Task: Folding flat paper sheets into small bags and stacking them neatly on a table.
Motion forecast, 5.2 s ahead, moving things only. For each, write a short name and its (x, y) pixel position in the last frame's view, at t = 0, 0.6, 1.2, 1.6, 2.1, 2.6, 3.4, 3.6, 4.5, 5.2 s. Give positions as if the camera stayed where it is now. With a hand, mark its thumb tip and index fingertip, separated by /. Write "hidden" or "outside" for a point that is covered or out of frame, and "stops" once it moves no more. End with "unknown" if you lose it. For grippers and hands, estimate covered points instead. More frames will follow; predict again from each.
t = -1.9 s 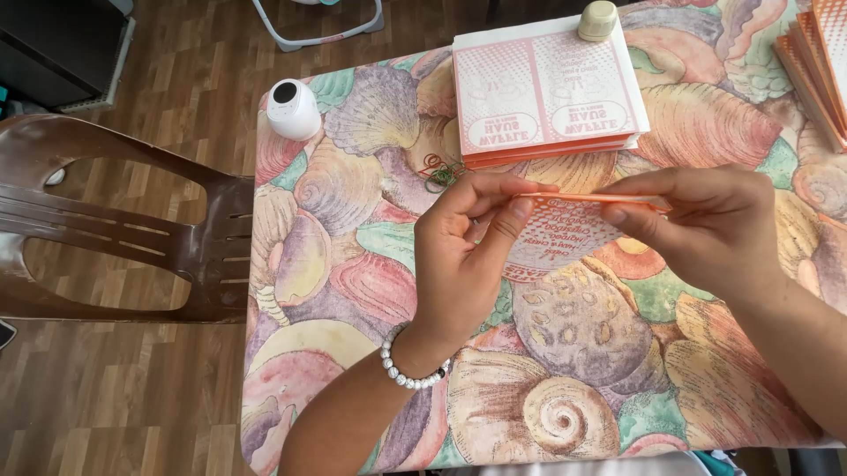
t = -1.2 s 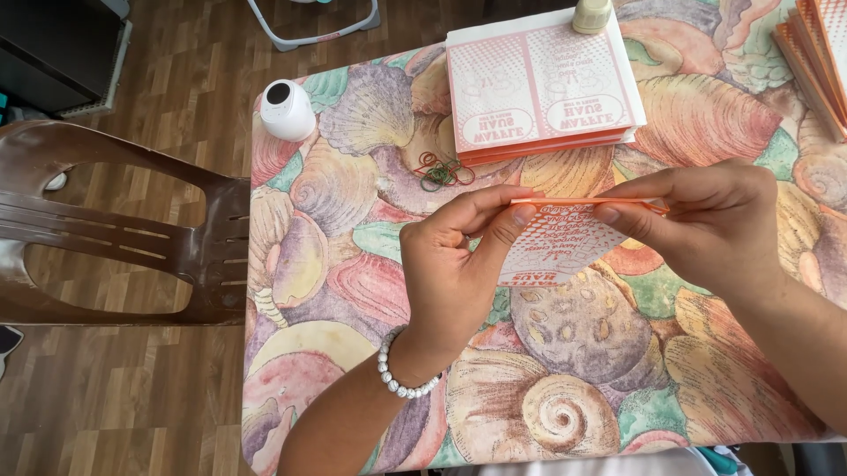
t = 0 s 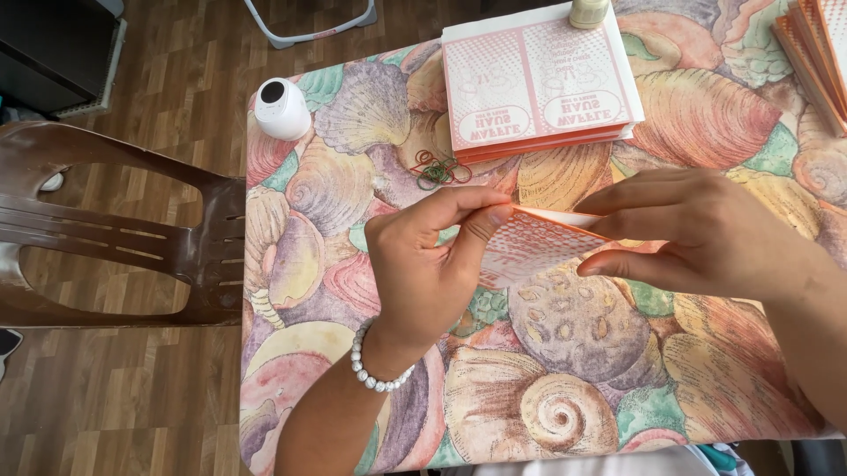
folded orange and white paper bag: (543, 243) (567, 228) (589, 232) (596, 217) (610, 227) stops
left hand: (504, 203)/(503, 201) (509, 201)/(508, 193) (517, 214)/(517, 211) (513, 214)/(516, 216) (554, 254)/(553, 210) (547, 257)/(553, 208) (549, 262)/(553, 206) (549, 265)/(557, 206) (546, 266)/(554, 208) (549, 263)/(558, 196)
right hand: (589, 276)/(585, 230) (635, 180)/(642, 165) (523, 223)/(536, 204) (534, 239)/(546, 242) (579, 279)/(568, 276) (638, 281)/(616, 266) (663, 282)/(646, 264) (677, 291)/(661, 263) (678, 193)/(676, 186) (662, 276)/(654, 275)

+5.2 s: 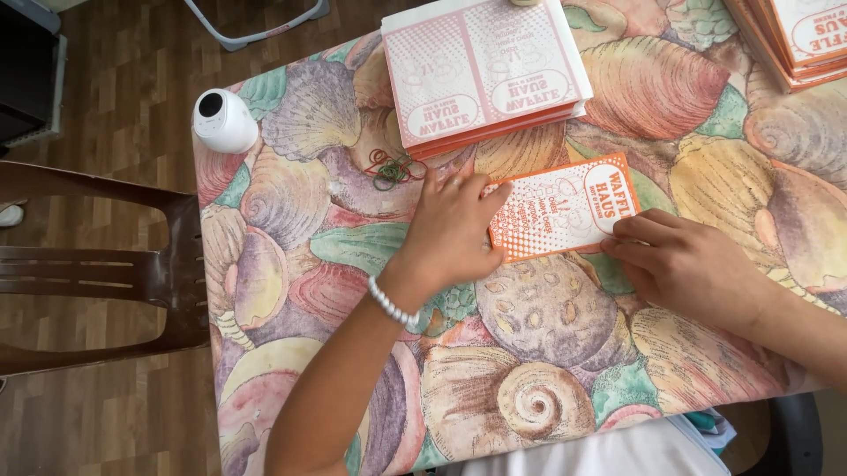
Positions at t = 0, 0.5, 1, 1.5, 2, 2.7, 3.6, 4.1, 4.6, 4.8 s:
folded orange and white paper bag: (559, 209) (575, 199) (602, 212) (744, 28) (795, 1) (789, 6) (776, 3) stops
flat printed paper sheets: (482, 69) (482, 69) (482, 69) (482, 69) (482, 69) (482, 69) (478, 50) stops
left hand: (507, 251)/(510, 182) (546, 170)/(539, 169) (559, 154)/(567, 153) (527, 172)/(521, 151) (526, 175)/(522, 151) (452, 131)/(443, 112) (428, 106)/(397, 74) (425, 136)/(416, 123) (422, 118)/(409, 92) (417, 115)/(384, 85)
right hand: (618, 253)/(610, 252) (612, 253)/(597, 249) (592, 165)/(605, 168) outside outside outside (446, 106)/(447, 99) (461, 71)/(479, 81) (443, 111)/(443, 102) (448, 93)/(448, 87)

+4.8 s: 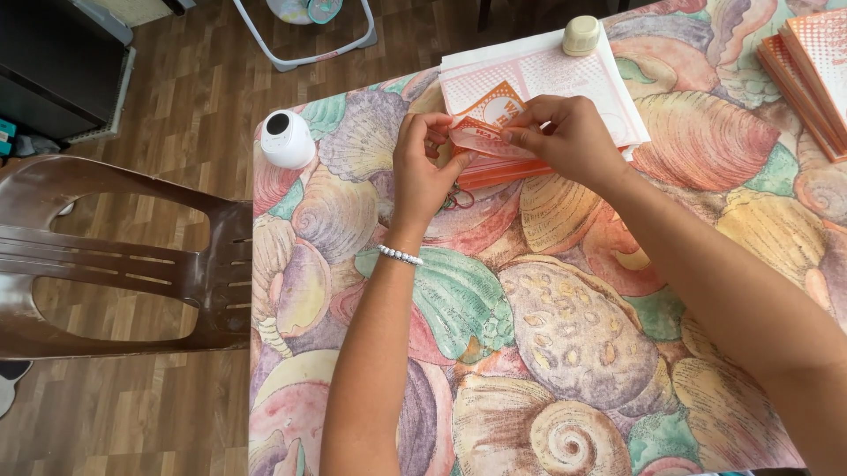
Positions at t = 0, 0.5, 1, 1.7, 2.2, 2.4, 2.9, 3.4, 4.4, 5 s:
flat printed paper sheets: (540, 99) (541, 98) (542, 99) (530, 113) (519, 136) (507, 132) (548, 153) (552, 161) (551, 162) (555, 168)
left hand: (476, 152)/(449, 123) (478, 150)/(468, 149) (478, 141)/(481, 135) (418, 119)/(434, 106) (448, 135)/(452, 141) (436, 135)/(435, 147) (468, 175)/(474, 172) (463, 183)/(456, 152) (465, 188)/(472, 177) (465, 190)/(467, 191)
right hand: (506, 134)/(506, 128) (515, 130)/(513, 125) (501, 153)/(506, 139) (500, 156)/(491, 111) (578, 46)/(569, 40) (590, 19)/outside (617, 166)/(620, 125) (617, 169)/(627, 134) (618, 171)/(625, 139) (612, 177)/(623, 144)

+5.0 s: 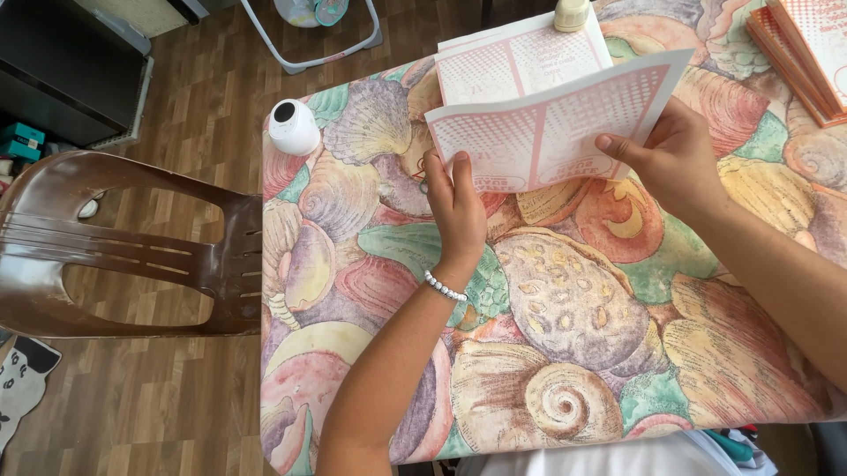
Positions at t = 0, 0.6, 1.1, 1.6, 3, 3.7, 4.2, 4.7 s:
flat printed paper sheets: (545, 135) (547, 133) (540, 142) (590, 217) (589, 267) stops
left hand: (460, 157)/(462, 159) (462, 156)/(463, 143) (464, 158)/(460, 137) (496, 234)/(510, 226) (492, 217)/(491, 216) (495, 221)/(499, 220) (494, 221)/(489, 234) (490, 221)/(487, 238)
right hand: (599, 140)/(609, 109) (602, 141)/(602, 122) (534, 123)/(563, 52) (554, 144)/(567, 155) (553, 209)/(550, 204) (561, 220)/(554, 219) (567, 224)/(550, 228) (561, 223)/(518, 218)

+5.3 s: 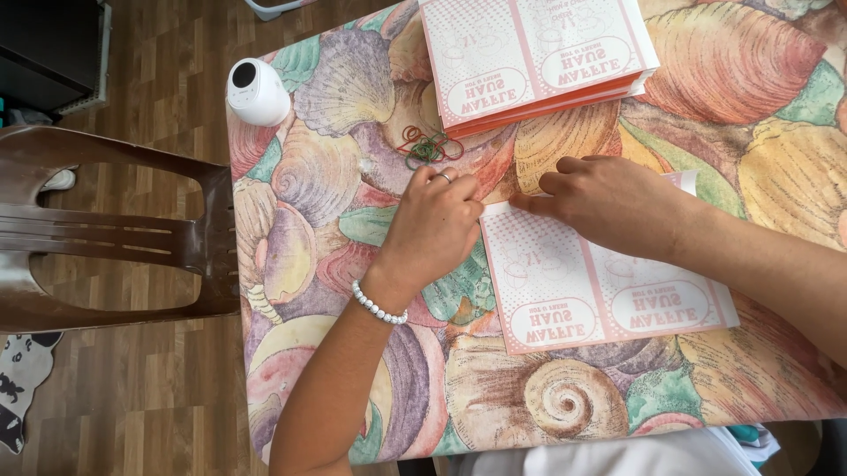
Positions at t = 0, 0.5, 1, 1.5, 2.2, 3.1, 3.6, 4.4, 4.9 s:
flat printed paper sheets: (597, 264) (598, 262) (597, 263) (596, 261) (600, 264) (608, 249) (632, 206) (586, 175) (587, 171)
left hand: (474, 216)/(479, 214) (505, 232)/(524, 196) (508, 232)/(532, 195) (509, 237)/(530, 197) (515, 234)/(552, 192) (521, 192)/(526, 189) (512, 196)/(517, 163) (480, 174)/(485, 152) (480, 180)/(483, 163)
right hand: (571, 202)/(531, 204) (579, 209)/(558, 199) (590, 208)/(586, 209) (658, 185)/(639, 183) (664, 191)/(612, 181) (662, 150)/(652, 102) (742, 102)/(768, 40) (712, 190)/(720, 67) (670, 175)/(687, 90)

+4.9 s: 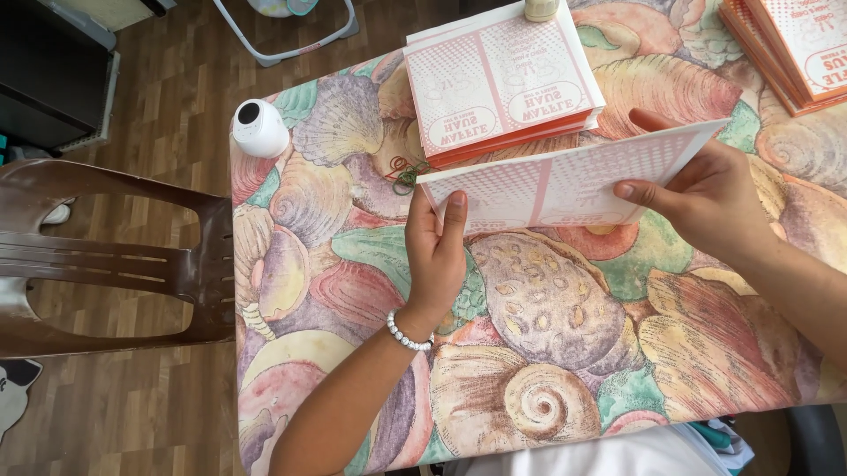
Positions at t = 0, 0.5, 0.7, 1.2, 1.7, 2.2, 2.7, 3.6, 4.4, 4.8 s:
flat printed paper sheets: (551, 188) (549, 189) (549, 189) (551, 184) (546, 183) (554, 198) (570, 269) (566, 276) stops
left hand: (459, 195)/(462, 182) (459, 198)/(460, 207) (459, 200)/(455, 171) (463, 202)/(467, 211) (462, 205)/(464, 214) (470, 220)/(480, 214) (477, 228)/(475, 205) (466, 223)/(484, 223) (468, 222)/(486, 216) (467, 219)/(478, 226)
right hand: (621, 191)/(630, 121) (618, 186)/(623, 143) (617, 188)/(623, 138) (618, 186)/(622, 148) (505, 182)/(506, 120) (510, 153)/(511, 155) (516, 213)/(508, 208) (581, 191)/(561, 199) (640, 176)/(602, 187) (623, 199)/(593, 187)

